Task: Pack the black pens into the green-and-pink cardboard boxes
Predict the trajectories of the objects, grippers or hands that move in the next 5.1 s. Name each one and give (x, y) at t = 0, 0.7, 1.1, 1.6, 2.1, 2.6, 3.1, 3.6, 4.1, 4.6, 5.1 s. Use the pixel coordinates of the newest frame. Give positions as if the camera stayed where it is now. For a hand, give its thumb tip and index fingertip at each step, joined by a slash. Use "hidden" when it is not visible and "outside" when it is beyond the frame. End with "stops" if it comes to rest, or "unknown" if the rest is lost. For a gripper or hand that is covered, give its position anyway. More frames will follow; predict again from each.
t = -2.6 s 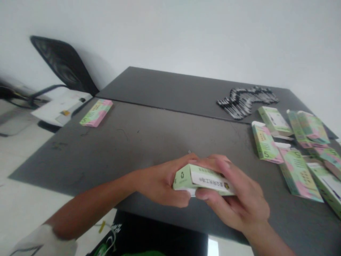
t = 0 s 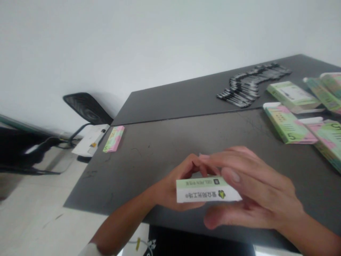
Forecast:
green-and-pink cardboard pen box: (207, 190) (198, 175) (198, 176) (199, 179) (196, 187) (191, 189) (191, 194) (193, 194) (195, 197) (200, 189) (198, 189)
right hand: (204, 216)/(201, 173) (205, 165)/(205, 140) (211, 160)/(209, 151) (216, 159)/(209, 156) (213, 173)/(191, 148) (217, 180)/(191, 159) (219, 189)/(191, 155) (211, 212)/(192, 154) (213, 212)/(195, 155) unknown

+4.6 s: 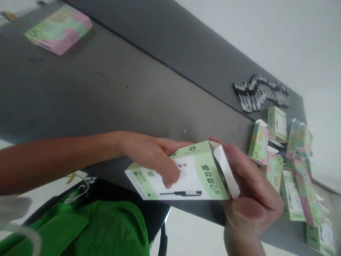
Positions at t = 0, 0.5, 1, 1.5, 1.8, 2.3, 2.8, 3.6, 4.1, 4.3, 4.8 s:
green-and-pink cardboard pen box: (181, 173) (178, 172) (178, 169) (177, 171) (193, 175) (195, 182) (194, 186) (191, 175) (183, 176) (181, 175) (200, 172)
left hand: (177, 196)/(204, 180) (178, 194)/(199, 168) (176, 189)/(193, 163) (175, 194)/(193, 167) (172, 217)/(197, 179) (176, 220)/(199, 177) (173, 219)/(194, 172) (189, 197)/(197, 173) (188, 191)/(202, 164) (186, 194)/(200, 168) (189, 202)/(206, 177)

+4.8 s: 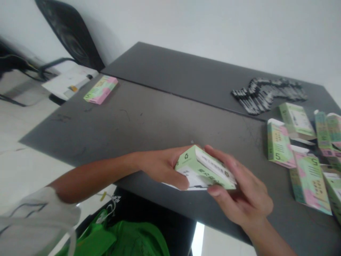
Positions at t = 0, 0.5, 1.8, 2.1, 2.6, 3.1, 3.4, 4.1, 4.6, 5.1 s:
green-and-pink cardboard pen box: (200, 171) (184, 139) (196, 172) (192, 171) (165, 137) (58, 118) (75, 99) (92, 83) (99, 86) (96, 85)
left hand: (194, 197)/(209, 177) (187, 138)/(201, 135) (195, 189)/(206, 175) (195, 190)/(202, 176) (167, 114)/(189, 120) (73, 104)/(76, 106) (84, 89)/(88, 90) (96, 78)/(97, 79) (101, 80)/(99, 78) unknown
right hand: (206, 186)/(225, 160) (183, 197)/(217, 131) (205, 172)/(225, 144) (205, 171)/(209, 155) (242, 150)/(260, 119) (222, 141)/(235, 121) (216, 141)/(227, 125) (213, 140)/(219, 128) (211, 140)/(214, 132) (214, 138)/(215, 131)

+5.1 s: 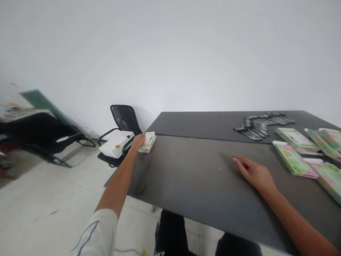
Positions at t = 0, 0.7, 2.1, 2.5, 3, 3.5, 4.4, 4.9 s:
green-and-pink cardboard pen box: (294, 159) (293, 159) (221, 159) (225, 164) (227, 170) (222, 164) (230, 181) (230, 180)
black gel pen: hidden hidden hidden hidden hidden (242, 126) (246, 145) (225, 154)
right hand: (235, 162)/(234, 158) (291, 151)/(299, 152) (231, 162)/(229, 152) (248, 137)/(250, 135) (246, 136)/(246, 139) (246, 136)/(240, 132) (236, 156)/(233, 154) (230, 161)/(227, 154)

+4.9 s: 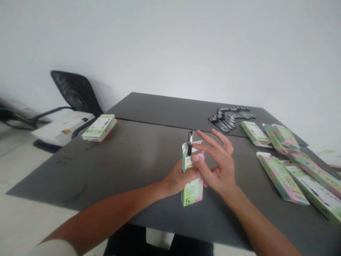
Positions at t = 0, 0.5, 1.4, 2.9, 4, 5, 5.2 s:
green-and-pink cardboard pen box: (192, 176) (190, 163) (192, 165) (192, 156) (196, 158) (201, 177) (195, 179)
black gel pen: hidden hidden hidden (242, 144) (216, 142) (211, 182) (191, 206)
left hand: (205, 171)/(204, 175) (203, 176)/(201, 170) (201, 174)/(200, 169) (200, 167)/(199, 163) (203, 168)/(202, 168) (204, 180)/(207, 170) (203, 183)/(205, 168)

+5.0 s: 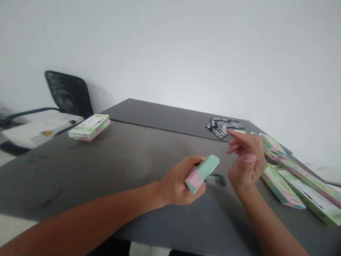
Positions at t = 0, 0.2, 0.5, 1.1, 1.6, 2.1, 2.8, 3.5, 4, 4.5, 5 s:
green-and-pink cardboard pen box: (201, 175) (196, 177) (197, 163) (193, 154) (197, 160) (199, 161) (195, 158) (193, 159) (196, 171) (195, 172) (195, 161)
black gel pen: (212, 180) (192, 207) (195, 174) (194, 150) (214, 159) (214, 159) (202, 156) (201, 158) hidden hidden hidden
left hand: (204, 179)/(208, 167) (204, 181)/(206, 163) (202, 175)/(202, 160) (197, 167)/(198, 160) (199, 172)/(203, 158) (196, 173)/(200, 159) (196, 170)/(197, 160) (197, 172)/(198, 165) (202, 178)/(202, 161) (199, 177)/(203, 162) (198, 171)/(198, 160)

